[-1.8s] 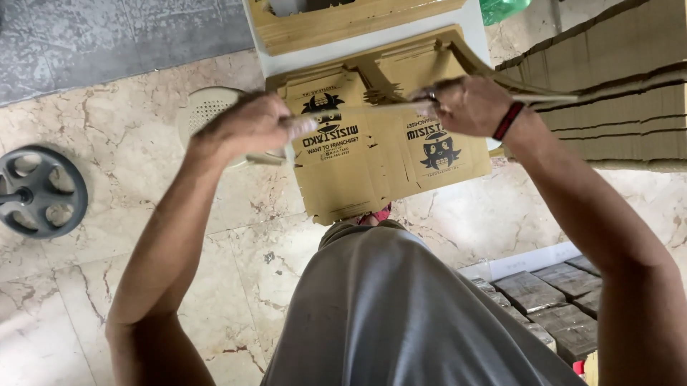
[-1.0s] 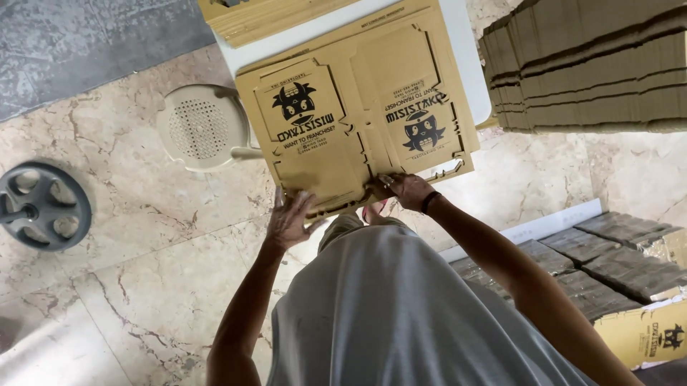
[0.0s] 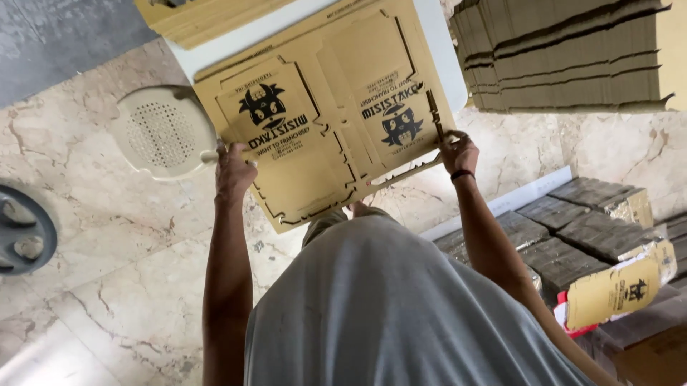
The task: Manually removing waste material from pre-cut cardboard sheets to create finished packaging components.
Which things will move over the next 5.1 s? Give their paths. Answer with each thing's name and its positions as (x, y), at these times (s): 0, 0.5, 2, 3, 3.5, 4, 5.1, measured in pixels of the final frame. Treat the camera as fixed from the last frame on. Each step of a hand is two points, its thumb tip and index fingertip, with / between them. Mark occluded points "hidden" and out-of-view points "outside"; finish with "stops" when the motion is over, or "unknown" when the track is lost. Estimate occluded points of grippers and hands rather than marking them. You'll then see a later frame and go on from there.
cardboard waste frame: (331, 116) (332, 116) (333, 113) (330, 116) (337, 117) (346, 115) outside
left hand: (251, 162)/(248, 148) (259, 163)/(249, 151) (253, 166)/(248, 147) (250, 169)/(256, 150) (252, 172)/(256, 157) (254, 163)/(245, 156) outside
right hand: (441, 141)/(448, 133) (432, 126)/(438, 122) (444, 126)/(468, 116) (421, 86)/(421, 75) (436, 95)/(431, 81) (450, 79)/(443, 70) outside

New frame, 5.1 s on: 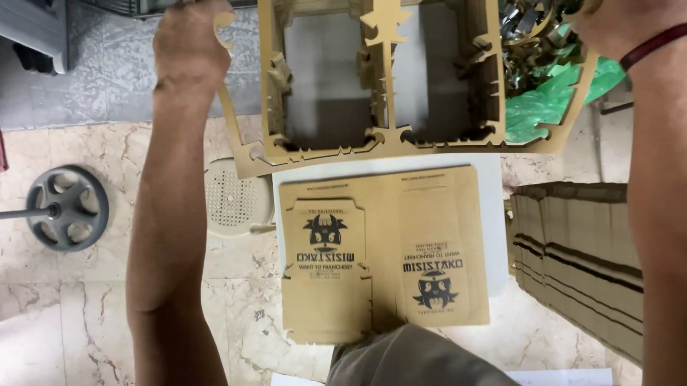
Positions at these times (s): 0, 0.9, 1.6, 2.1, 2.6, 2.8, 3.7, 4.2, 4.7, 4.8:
cardboard waste frame: (389, 48) (379, 65) (385, 72) stops
printed cardboard box blanks: (326, 270) (326, 270) (327, 279) (340, 290) (398, 299) (510, 312) outside outside outside outside
printed cardboard box blanks: (432, 255) (432, 255) (432, 255) (432, 255) (435, 268) (489, 280) outside (657, 271) hidden hidden
left hand: (203, 51)/(232, 16) (279, 84)/(269, 31) (307, 322)/(308, 321) (323, 340)/(320, 336) (379, 364)/(364, 341) (459, 347)/(434, 308) (662, 229)/outside (650, 205)/(676, 181) (475, 261)/(470, 237) (388, 276)/(371, 257)
right hand: (573, 8)/(590, 11) (491, 64)/(496, 27) (386, 330)/(382, 303) (390, 318)/(394, 311) (440, 332)/(445, 324) outside/(583, 373) outside outside outside outside

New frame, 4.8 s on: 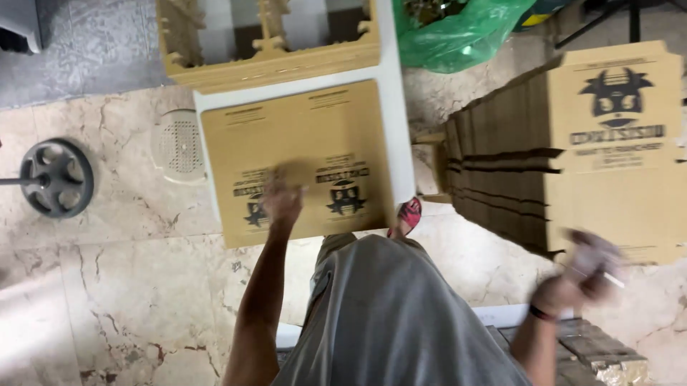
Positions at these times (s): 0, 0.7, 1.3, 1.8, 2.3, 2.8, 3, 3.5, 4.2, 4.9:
printed pre-cut cardboard sheets: (298, 163) (306, 165) (293, 162) (291, 162) (293, 158) (292, 181) (293, 178) (294, 175) (297, 162) (295, 160)
left hand: (304, 186)/(291, 172) (232, 222)/(222, 211) (229, 218)/(214, 202) (227, 218)/(211, 201) (223, 215)/(211, 201) (207, 230)/(207, 215) (213, 231)/(210, 216) (218, 232)/(212, 213) (228, 222)/(220, 207) (225, 223)/(220, 207)
right hand: (591, 257)/(588, 240) (400, 211)/(408, 212) (390, 213)/(398, 215) (388, 212)/(399, 211) (380, 210)/(386, 207) (385, 230)/(387, 233) (397, 215)/(405, 222) (387, 214)/(391, 230) (396, 217)/(397, 211) (394, 211)/(403, 207)

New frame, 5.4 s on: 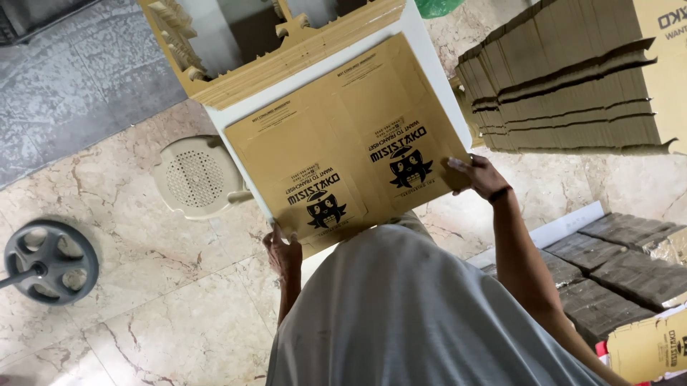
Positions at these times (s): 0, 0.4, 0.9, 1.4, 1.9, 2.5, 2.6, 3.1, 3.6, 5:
printed pre-cut cardboard sheets: (347, 146) (342, 167) (353, 167) (348, 175) (348, 170) (349, 166) (349, 165) (350, 156) (345, 146) (346, 146)
left hand: (293, 234)/(275, 219) (283, 243)/(272, 233) (256, 151)/(241, 133) (250, 158)/(252, 156) (256, 159)/(249, 153) (255, 154)/(253, 149) (256, 155)/(253, 149) (258, 150)/(252, 138) (254, 165)/(231, 151) (262, 155)/(231, 143)
right hand: (450, 162)/(449, 158) (446, 207)/(441, 199) (444, 190)/(448, 190) (456, 175)/(455, 179) (460, 174)/(459, 172) (456, 170)/(459, 168) (456, 170)/(459, 168) (454, 186)/(456, 182) (456, 171)/(461, 167) (449, 163)/(457, 154)

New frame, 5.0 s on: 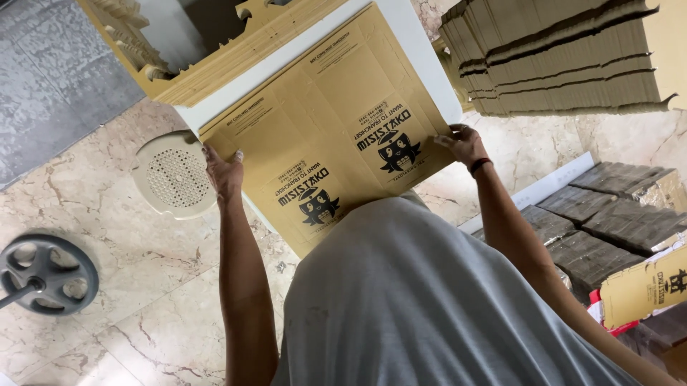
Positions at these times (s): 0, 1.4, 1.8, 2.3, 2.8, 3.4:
printed pre-cut cardboard sheets: (327, 133) (334, 155) (336, 152) (330, 160) stops
left hand: (239, 153)/(204, 143) (245, 198)/(217, 195) (229, 139)/(223, 130) (223, 152)/(215, 145) (218, 165)/(206, 157) (218, 178)/(185, 168)
right hand: (436, 140)/(445, 129) (430, 156)/(429, 156) (440, 159)/(440, 158) (439, 170)/(439, 165) (447, 158)/(438, 160) (441, 145)/(445, 145)

